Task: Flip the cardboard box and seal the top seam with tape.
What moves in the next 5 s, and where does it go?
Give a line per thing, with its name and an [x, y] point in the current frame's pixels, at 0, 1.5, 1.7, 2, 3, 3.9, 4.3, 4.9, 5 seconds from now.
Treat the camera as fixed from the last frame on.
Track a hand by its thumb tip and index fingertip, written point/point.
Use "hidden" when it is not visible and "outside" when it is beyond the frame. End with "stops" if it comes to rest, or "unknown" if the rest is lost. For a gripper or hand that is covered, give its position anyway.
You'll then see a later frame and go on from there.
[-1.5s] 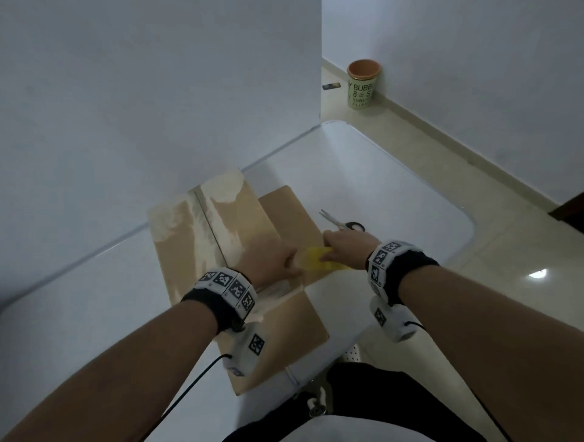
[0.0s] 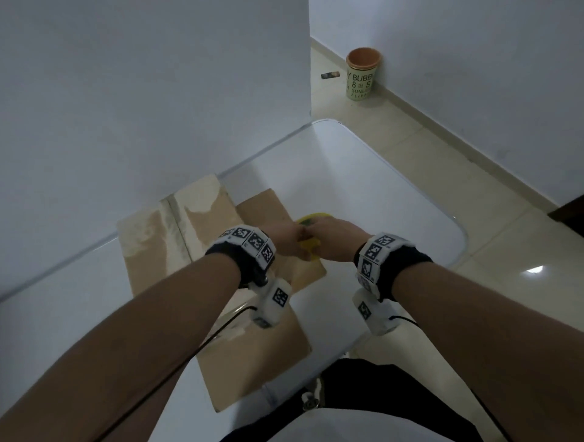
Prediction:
yellow tape roll: [313, 232] [318, 228] [321, 226] [329, 226] [323, 200] [328, 209] [391, 224] stops
black-handled scissors: hidden [325, 289] [324, 288] [319, 287] [346, 257] [339, 244] stops
left hand: [308, 258]/[305, 246] [316, 241]/[311, 232] [311, 240]/[313, 234] [317, 241]/[318, 235] [315, 216]/[317, 208] [315, 209]/[321, 189] [294, 192]/[298, 182] [277, 285]/[259, 279] [274, 282]/[259, 279]
right hand: [309, 243]/[306, 246] [329, 301]/[326, 303] [320, 303]/[319, 300] [313, 301]/[311, 294] [331, 268]/[344, 276] [331, 221]/[334, 210] [385, 240]/[389, 235] [289, 256]/[288, 265] [289, 261]/[291, 267]

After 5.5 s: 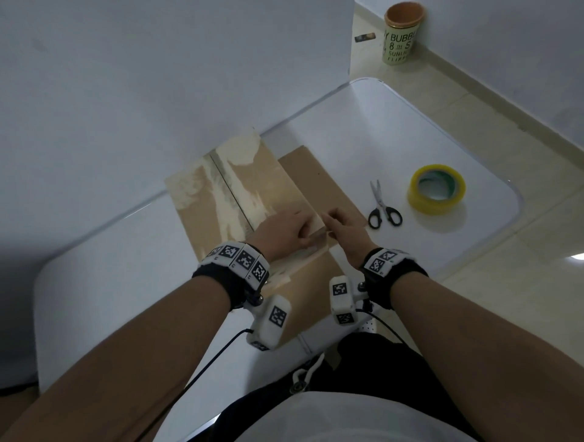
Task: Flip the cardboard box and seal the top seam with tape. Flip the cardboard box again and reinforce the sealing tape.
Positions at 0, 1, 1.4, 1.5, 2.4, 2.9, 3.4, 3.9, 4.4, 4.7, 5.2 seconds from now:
brown cardboard box: [251, 214] [251, 214] [251, 214] [251, 214] [210, 249] [172, 281] [166, 284] [241, 233] [273, 220] [280, 207] [272, 220]
left hand: [315, 238]/[302, 232] [310, 242]/[300, 234] [310, 242]/[301, 236] [309, 240]/[300, 235] [262, 283]/[237, 229] [151, 281]/[131, 258] [121, 317]/[86, 315] [202, 243]/[188, 217] [242, 221]/[234, 200] unknown
right hand: [320, 214]/[325, 223] [314, 196]/[312, 184] [312, 238]/[323, 227] [320, 240]/[327, 221] [273, 184]/[278, 169] [240, 228]/[239, 226] [205, 206]/[212, 194] [296, 182]/[319, 201] [347, 185]/[361, 210] [347, 200]/[350, 213] [416, 188]/[420, 183]

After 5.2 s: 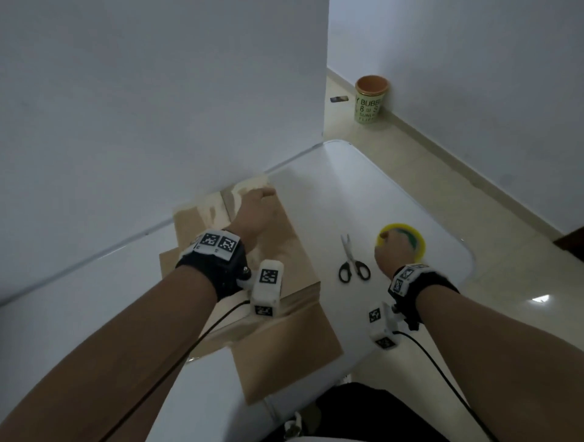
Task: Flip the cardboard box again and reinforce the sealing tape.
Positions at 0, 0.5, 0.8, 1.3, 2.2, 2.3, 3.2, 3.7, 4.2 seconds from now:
yellow tape roll: [401, 242] [400, 235] [352, 208] [283, 215] [243, 285] [233, 285] [253, 304] [273, 319] [278, 322]
left hand: [271, 206]/[274, 192] [305, 201]/[310, 190] [308, 192]/[312, 193] [258, 193]/[271, 201] [186, 250]/[187, 252] [178, 248]/[178, 253] [146, 274]/[147, 278] [147, 323]/[145, 326] [176, 352]/[168, 349]
right hand: [380, 247]/[384, 242] [387, 239]/[390, 246] [361, 199]/[356, 207] [292, 209]/[292, 217] [209, 252]/[247, 260] [194, 251]/[239, 267] [214, 281]/[249, 283] [244, 300]/[251, 291] [257, 316]/[275, 306]

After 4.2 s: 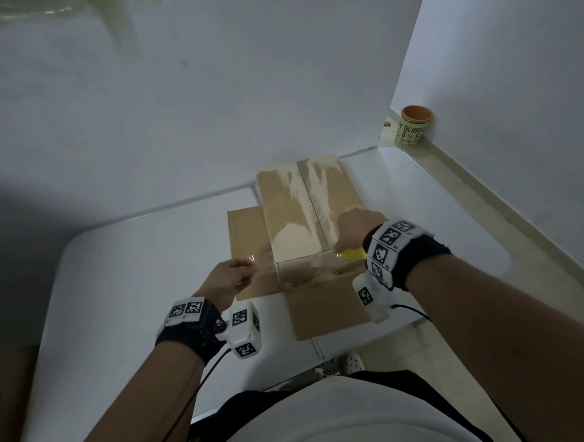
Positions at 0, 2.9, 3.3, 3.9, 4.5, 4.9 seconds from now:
yellow tape roll: [353, 253] hidden [326, 256] [324, 256] [327, 254] [328, 252]
left hand: [257, 271]/[254, 265] [302, 259]/[304, 244] [273, 260]/[263, 253] [262, 268]/[260, 269] [269, 260]/[273, 259] [266, 258]/[267, 257]

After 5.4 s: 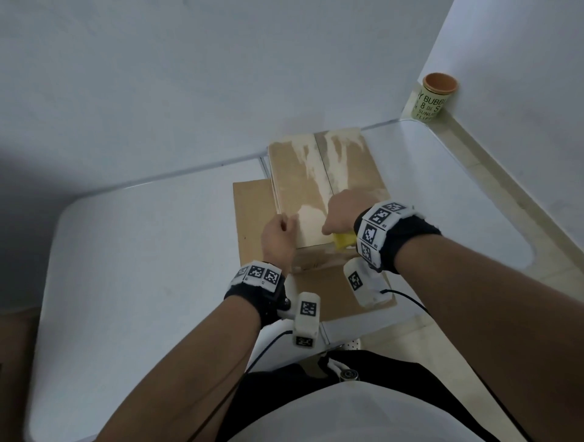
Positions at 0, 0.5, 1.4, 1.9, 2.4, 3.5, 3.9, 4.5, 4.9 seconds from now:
yellow tape roll: [344, 240] [347, 238] [377, 241] [421, 229] [435, 236] [409, 219] [412, 222] [423, 224] [429, 224]
left hand: [293, 213]/[290, 231] [283, 240]/[289, 244] [334, 245]/[328, 234] unknown
right hand: [327, 225]/[340, 224] [329, 224]/[340, 219] [347, 237]/[368, 222] [420, 237]/[431, 225] [425, 234]/[451, 230] [411, 217]/[420, 224] [407, 224]/[424, 226] [427, 224]/[436, 229] [427, 222]/[437, 216]

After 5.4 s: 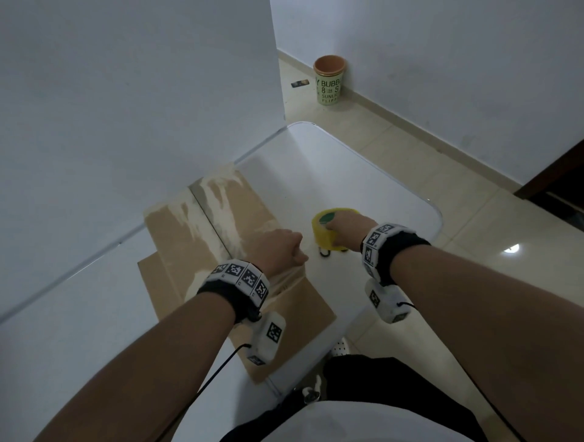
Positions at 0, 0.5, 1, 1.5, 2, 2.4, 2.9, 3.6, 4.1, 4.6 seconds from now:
yellow tape roll: [332, 229] [326, 226] [334, 218] [329, 196] [330, 195] [336, 197] [343, 199] [353, 196] [346, 176] [329, 186]
black-handled scissors: [325, 251] [325, 251] [325, 251] [325, 251] [330, 244] [342, 249] [339, 266] [332, 247] [345, 240] [345, 230]
left hand: [303, 252]/[292, 250] [307, 255]/[291, 251] [332, 233]/[324, 231] [329, 210]/[329, 206] [327, 210]/[326, 207] [332, 211]/[332, 206] [337, 211]/[337, 207] [346, 208]/[345, 201] [343, 188]/[341, 182] [324, 196]/[322, 188]
right hand: [335, 238]/[338, 236] [334, 230]/[335, 221] [335, 217]/[329, 216] [370, 214]/[365, 210] [336, 241]/[338, 232] [348, 251]/[350, 249] [342, 274]/[341, 269] [332, 252]/[333, 251] [342, 244]/[349, 247] [353, 230]/[357, 240]

